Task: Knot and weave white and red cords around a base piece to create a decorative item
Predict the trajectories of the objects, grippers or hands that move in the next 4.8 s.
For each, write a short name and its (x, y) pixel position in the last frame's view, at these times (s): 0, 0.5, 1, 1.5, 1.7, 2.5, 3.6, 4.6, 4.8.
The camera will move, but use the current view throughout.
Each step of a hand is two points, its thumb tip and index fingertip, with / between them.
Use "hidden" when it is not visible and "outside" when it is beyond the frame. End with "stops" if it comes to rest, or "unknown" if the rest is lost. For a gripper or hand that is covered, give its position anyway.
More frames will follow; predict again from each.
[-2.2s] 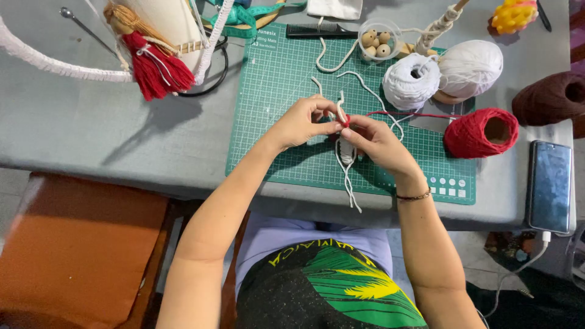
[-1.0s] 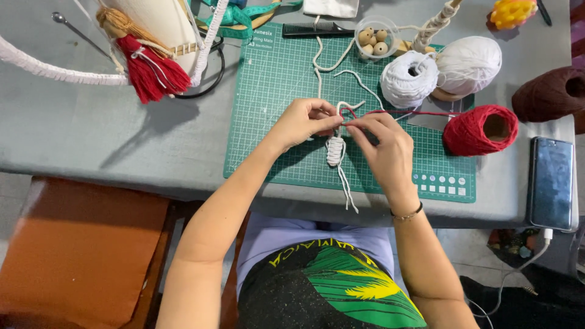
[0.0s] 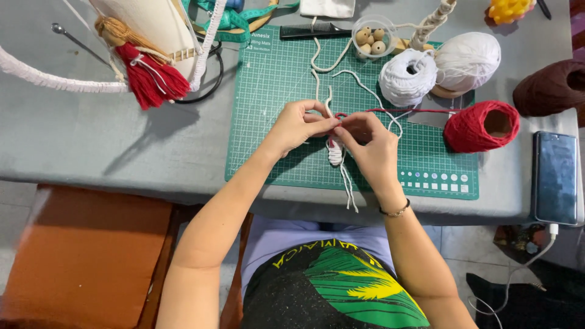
white knotted macramé piece with trailing cords: (335, 153) (336, 153) (342, 152) (347, 153) (347, 153) (348, 147) (347, 147) (354, 141) (352, 154)
red cord strand: (338, 119) (335, 121) (334, 125) (336, 130) (336, 130) (340, 127) (339, 138) (348, 132) (339, 150)
left hand: (338, 123)/(334, 117) (335, 132)/(334, 115) (334, 134)/(333, 114) (327, 137)/(325, 122) (333, 130)/(330, 128) (331, 136)/(331, 131) (332, 150)/(330, 145) (330, 152)/(319, 159) (336, 169)/(318, 160)
right hand: (336, 130)/(343, 121) (329, 133)/(334, 122) (332, 138)/(334, 125) (337, 138)/(338, 126) (339, 138)/(343, 123) (346, 154)/(355, 136) (349, 153)/(352, 143) (363, 122)/(362, 120) (353, 143)/(350, 141)

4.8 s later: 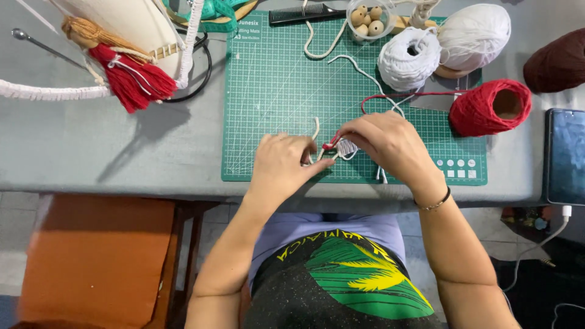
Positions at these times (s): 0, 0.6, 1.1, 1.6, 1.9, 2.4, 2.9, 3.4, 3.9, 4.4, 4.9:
white knotted macramé piece with trailing cords: (345, 147) (350, 152) (336, 125) (325, 127) stops
red cord strand: (333, 142) (354, 163) (371, 179) (394, 153) (353, 137) (349, 138) (347, 125) (336, 116) (335, 132) (334, 136) (341, 135)
left hand: (330, 161)/(311, 153) (341, 160)/(330, 147) (328, 138)/(318, 140) (355, 138)/(361, 136) (346, 139)/(358, 146) (328, 139)/(339, 143) (339, 130)/(345, 122) (324, 116)/(337, 110) (326, 130)/(326, 126) (340, 145)/(339, 133) (328, 135)/(307, 145)
right hand: (347, 133)/(343, 132) (350, 173)/(349, 172) (386, 187)/(385, 184) (405, 155)/(407, 155) (357, 131)/(360, 127) (371, 146)/(369, 132) (345, 139)/(346, 111) (327, 139)/(338, 99) (345, 129)/(344, 121) (342, 131)/(340, 124) (352, 132)/(351, 123)

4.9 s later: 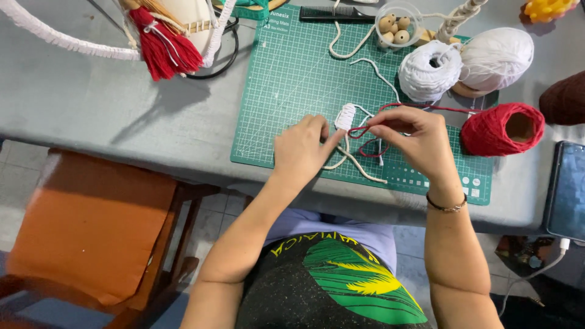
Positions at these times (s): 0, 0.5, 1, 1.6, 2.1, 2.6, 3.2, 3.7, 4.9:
red cord strand: (358, 132) (340, 138) (340, 140) (341, 139) (351, 131) (348, 135) (349, 138) (341, 139) (333, 141)
left hand: (345, 131)/(323, 138) (340, 140)/(330, 140) (332, 145)/(344, 125) (340, 137)/(344, 126) (338, 132)/(340, 131) (328, 140)/(330, 139) (335, 146)/(332, 151) (346, 155)/(329, 119) (332, 161)/(307, 159)
right hand: (369, 130)/(370, 122) (345, 137)/(343, 129) (344, 136)/(343, 129) (342, 131)/(344, 123) (345, 139)/(349, 119) (363, 135)/(366, 110) (359, 132)/(359, 123) (352, 128)/(352, 122) (347, 129)/(343, 122)

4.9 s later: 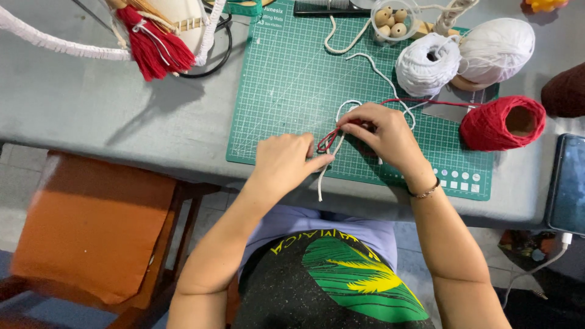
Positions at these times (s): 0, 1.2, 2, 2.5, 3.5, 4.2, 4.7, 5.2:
red cord strand: (329, 140) (335, 132) (326, 142) (336, 129) stops
left hand: (329, 160)/(303, 158) (341, 134)/(334, 134) (335, 127)/(335, 129) (337, 137)/(336, 131) (338, 131)/(339, 126) stops
right hand: (343, 127)/(339, 120) (341, 129)/(339, 123) (338, 134)/(335, 126) (340, 134)/(342, 108) (344, 135)/(343, 130) stops

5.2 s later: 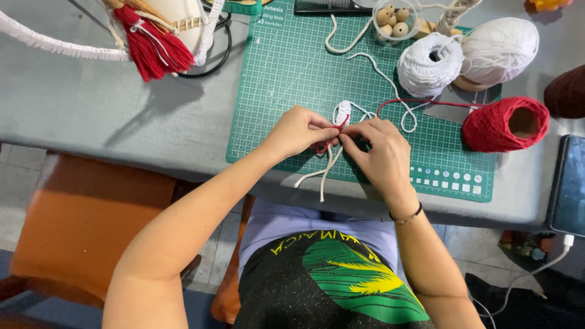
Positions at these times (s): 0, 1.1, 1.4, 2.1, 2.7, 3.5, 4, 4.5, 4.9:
white knotted macramé piece with trailing cords: (343, 113) (352, 122) (353, 115) (356, 112) (351, 112) (342, 123) (314, 115) (344, 160) (349, 154)
red cord strand: (338, 129) (344, 128) (344, 127) (348, 129) (346, 122) (342, 138) (431, 101) (455, 106) (430, 103)
left hand: (339, 134)/(341, 132) (340, 131)/(345, 127) (340, 131)/(343, 128) (341, 130)/(345, 127) (342, 127)/(347, 124) (338, 141)/(344, 134) (303, 127)/(297, 100) (333, 145)/(346, 161) (329, 138)/(348, 121)
right hand: (341, 135)/(344, 132) (342, 136)/(347, 120) (347, 132)/(360, 104) (374, 97)/(379, 100) (343, 142)/(354, 132) (349, 143)/(350, 141) (484, 107)/(472, 105) (506, 94)/(488, 91) (444, 105)/(438, 96)

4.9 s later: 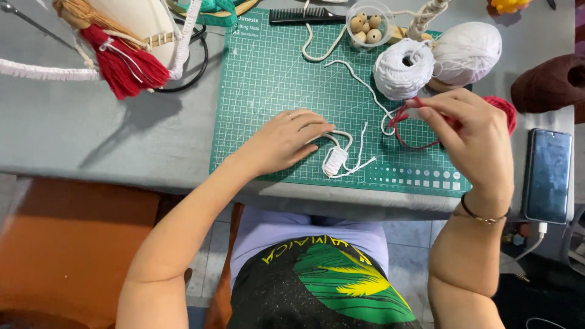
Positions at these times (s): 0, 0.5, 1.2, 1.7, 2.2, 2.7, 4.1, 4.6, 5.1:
white knotted macramé piece with trailing cords: (335, 162) (338, 168) (331, 176) stops
red cord strand: (408, 108) (347, 115) (361, 120) (364, 95) (359, 86) (361, 85) (348, 83) (343, 96) (341, 106)
left hand: (314, 146)/(332, 129) (292, 159)/(299, 154) (361, 121)/(366, 111) (354, 98)/(359, 97) (342, 87)/(343, 86) (349, 77)/(354, 78) (334, 78)/(334, 78) (333, 92)/(335, 91) (336, 95)/(335, 97)
right hand: (421, 110)/(415, 101) (340, 155)/(339, 145) (369, 138)/(371, 122) (380, 111)/(381, 90) (392, 105)/(381, 93) (364, 111)/(353, 90) (362, 87)/(362, 84) (351, 99)/(350, 95) (356, 106)/(348, 105)

